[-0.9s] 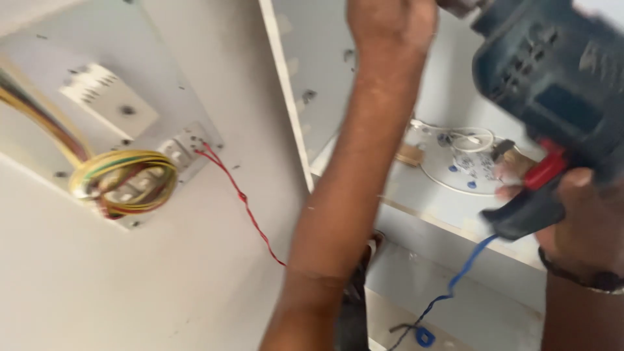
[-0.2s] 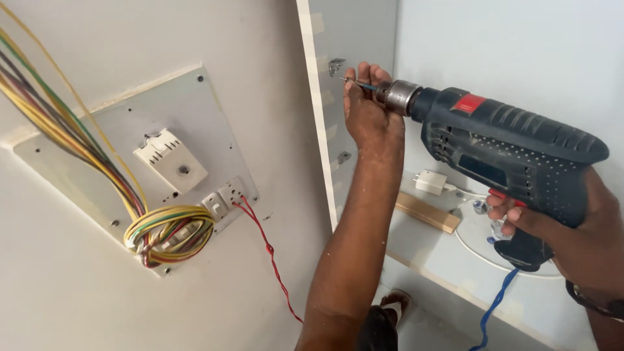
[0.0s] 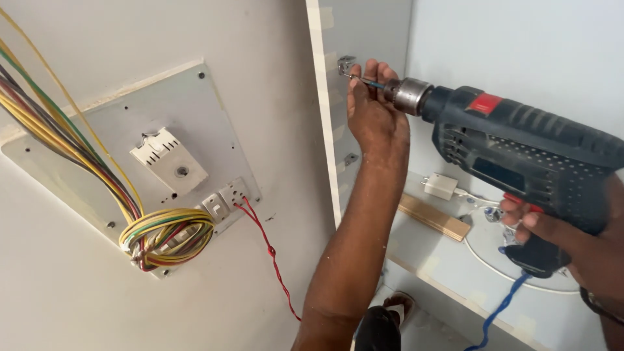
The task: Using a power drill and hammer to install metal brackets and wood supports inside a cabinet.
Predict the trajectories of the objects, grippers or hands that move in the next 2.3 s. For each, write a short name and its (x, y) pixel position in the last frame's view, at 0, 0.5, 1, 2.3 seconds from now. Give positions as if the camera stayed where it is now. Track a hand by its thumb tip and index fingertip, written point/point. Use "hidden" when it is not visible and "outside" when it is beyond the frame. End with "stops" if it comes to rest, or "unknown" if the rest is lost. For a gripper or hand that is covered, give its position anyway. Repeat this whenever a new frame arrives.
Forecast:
right hand: (525, 211)/(525, 182) (526, 208)/(522, 189) (529, 207)/(525, 181) (531, 211)/(524, 196)

